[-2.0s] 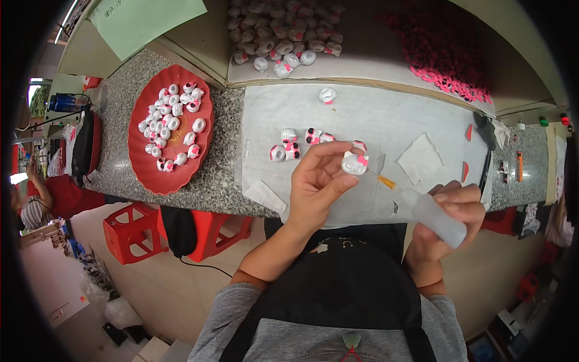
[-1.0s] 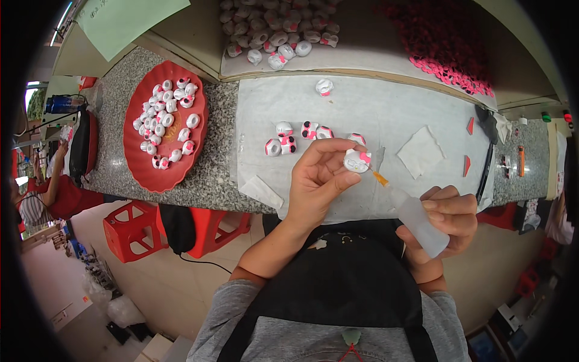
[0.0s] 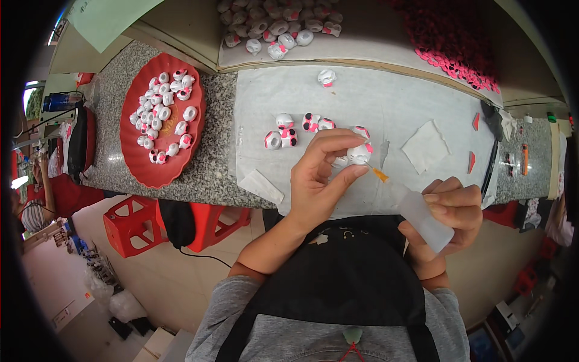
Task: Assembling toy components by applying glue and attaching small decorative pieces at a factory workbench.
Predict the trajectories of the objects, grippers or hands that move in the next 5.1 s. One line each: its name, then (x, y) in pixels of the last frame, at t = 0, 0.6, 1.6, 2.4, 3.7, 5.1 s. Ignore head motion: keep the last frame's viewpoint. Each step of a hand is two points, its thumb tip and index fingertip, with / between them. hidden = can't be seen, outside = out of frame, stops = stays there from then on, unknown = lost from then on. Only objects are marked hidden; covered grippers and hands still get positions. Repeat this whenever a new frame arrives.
glue bottle with orange nozzle: (421, 218) (442, 62) (412, 24) (417, 161) (396, 173) (398, 177)
white toy cat head: (359, 153) (319, 131) hidden (349, 147) (363, 173) (364, 177)
pink toy sunglasses: hidden hidden hidden (374, 168) (364, 180) (364, 184)
left hand: (363, 172)/(357, 141) (327, 152)/(311, 120) unknown
right hand: (393, 229)/(434, 212) (430, 65)/(435, 48) (410, 27)/(403, 13) (384, 170)/(392, 159) (364, 189)/(364, 158) (368, 187)/(366, 165)

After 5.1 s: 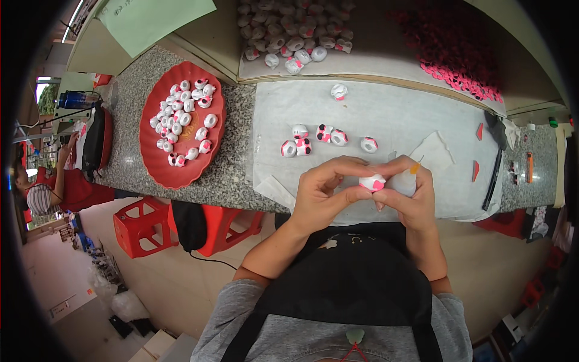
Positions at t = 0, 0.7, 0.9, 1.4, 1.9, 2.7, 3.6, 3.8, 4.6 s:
glue bottle with orange nozzle: (404, 182) (428, 166) (438, 162) (461, 190) (426, 221) (428, 222) (427, 216) (429, 206) (435, 79)
white toy cat head: (372, 182) (348, 146) (341, 137) (325, 116) stops
white toy cat head: (339, 91) (347, 88) (352, 110) (366, 151) (363, 160) (369, 161) (367, 159) (367, 155) (335, 137)
left hand: (365, 192)/(368, 169) (341, 102)/(345, 84) (352, 124)/(353, 101) (365, 167)/(356, 131) (366, 178)/(355, 144) (371, 180)/(360, 144) (373, 179)/(367, 150) (368, 175)/(361, 146) (342, 157)/(330, 125)
right hand: (376, 192)/(374, 171) (422, 175)/(425, 145) (435, 172)/(438, 150) (454, 198)/(474, 176) (396, 231)/(437, 212) (398, 232)/(440, 214) (399, 226)/(438, 207) (406, 213)/(443, 195) (415, 83)/(414, 80)

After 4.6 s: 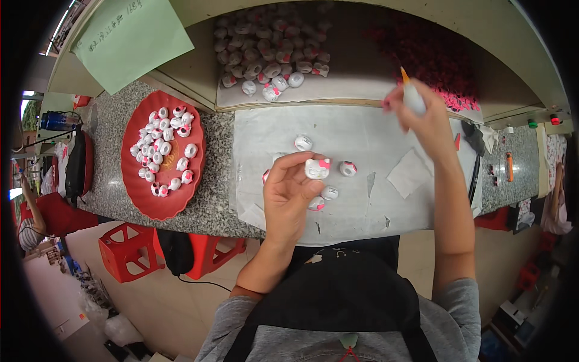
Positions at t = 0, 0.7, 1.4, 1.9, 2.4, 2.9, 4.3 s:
glue bottle with orange nozzle: (413, 99) (421, 175) (389, 191) (386, 189) (416, 185) (417, 197) (394, 196)
white toy cat head: (317, 168) (350, 178) (346, 188) (358, 194) (349, 183) (360, 185) (363, 194)
pink toy sunglasses: (387, 106) (384, 182) (347, 195) (359, 201) (350, 191) (357, 192) (362, 202)
white tissue: (409, 174) (409, 174) (409, 174) (409, 174) (409, 174) (379, 210) (410, 169)
left hand: (324, 185)/(311, 154) (351, 194)/(342, 167) (345, 204)/(342, 177) (351, 206)/(354, 186) (345, 196)/(345, 173) (354, 198)/(352, 174) (356, 205)/(357, 184)
right hand: (393, 104)/(393, 100) (391, 182)/(396, 178) (360, 198)/(367, 182) (357, 208)/(362, 186) (391, 189)/(395, 165) (393, 197)/(399, 193) (365, 206)/(362, 183)

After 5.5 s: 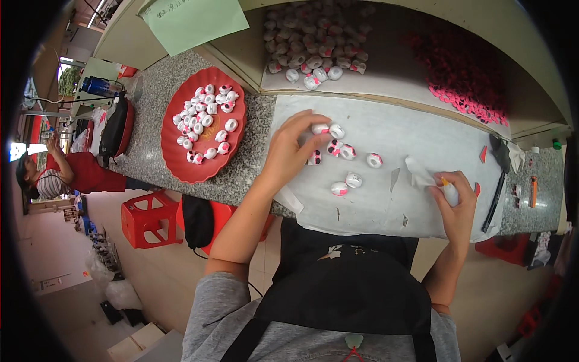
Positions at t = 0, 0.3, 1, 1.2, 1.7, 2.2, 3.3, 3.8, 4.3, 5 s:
glue bottle with orange nozzle: (450, 193) (453, 188) (453, 198) (435, 224) (418, 229) (422, 228) (420, 228) (453, 129) (441, 84) (434, 179)
white toy cat head: (320, 129) (315, 121) (302, 104) stops
white toy cat head: (311, 81) (313, 78) (370, 158) (370, 165) (372, 167) (374, 170) (375, 171) (340, 148) (343, 150) (369, 159)
left hand: (317, 132)/(320, 117) (312, 88)/(310, 74) (368, 174)/(367, 145) (368, 179)/(366, 146) unknown
right hand: (438, 190)/(443, 177) (442, 188)/(457, 167) (448, 209)/(464, 188) (413, 235)/(449, 213) (390, 241)/(431, 222) (396, 240)/(435, 225) (394, 238)/(432, 224) (443, 132)/(449, 119) (437, 88)/(441, 76) (405, 178)/(412, 173)

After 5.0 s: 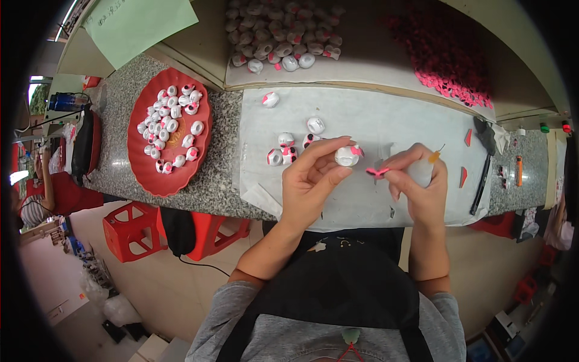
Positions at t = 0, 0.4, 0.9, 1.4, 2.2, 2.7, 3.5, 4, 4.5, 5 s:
glue bottle with orange nozzle: (421, 171) (404, 175) (392, 189) (393, 187) (391, 184) (390, 180) (386, 179) (390, 181) (415, 176) (430, 183)
white toy cat head: (348, 156) (356, 172) (356, 180) (363, 188) (361, 179) (360, 176) (348, 171) (354, 168) (349, 158) (326, 151)
pink toy sunglasses: (377, 172) (360, 180) (358, 188) (363, 195) (360, 186) (359, 183) (349, 180) (349, 173) (350, 166) (325, 156)
white tissue: (400, 149) (400, 149) (400, 149) (400, 149) (400, 149) (400, 149) (400, 149) (400, 149) (396, 161) (402, 152)
left hand: (344, 170)/(339, 138) (352, 188)/(354, 158) (351, 194)/(354, 168) (355, 199)/(357, 178) (352, 192)/(356, 167) (352, 190)/(354, 165) (345, 182)/(347, 156) (348, 178)/(350, 157) (343, 168)/(344, 148) (329, 163)/(330, 141)
right hand: (389, 171)/(396, 166) (373, 183)/(377, 177) (360, 198)/(371, 168) (361, 201)/(365, 176) (363, 191)/(366, 170) (363, 189)/(362, 166) (356, 186)/(354, 159) (362, 181)/(361, 157) (404, 172)/(406, 164) (407, 173)/(410, 163)

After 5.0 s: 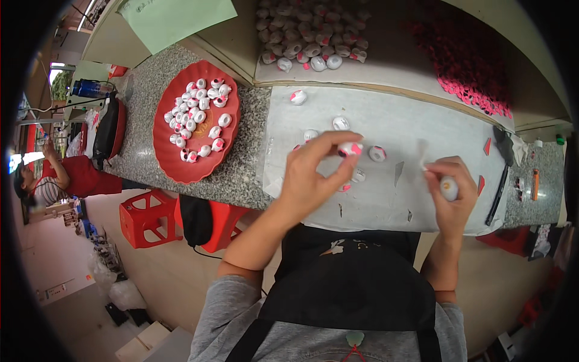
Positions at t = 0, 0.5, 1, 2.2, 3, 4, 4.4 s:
glue bottle with orange nozzle: (449, 188) (449, 182) (461, 187) (424, 207) (417, 157) (438, 192) (438, 195)
white toy cat head: (350, 149) (286, 124) stops
white toy cat head: hidden hidden hidden (396, 191) (361, 169) (383, 180) (381, 176)
small pink toy bow: (306, 66) (305, 66) hidden (413, 153) hidden (417, 176) (416, 177)
white tissue: (423, 156) (436, 159) stops
left hand: (352, 161)/(354, 140) (302, 76)/(301, 68) (334, 92)/(333, 89) (393, 201)/(398, 178) (351, 179)/(356, 158) (409, 181)/(413, 173) (405, 183)/(409, 171)
right hand: (426, 177)/(430, 167) (432, 177)/(437, 159) (449, 180)/(456, 168) (400, 206)/(415, 184) (414, 156)/(423, 149) (417, 180)/(441, 156) (418, 183)/(428, 172)

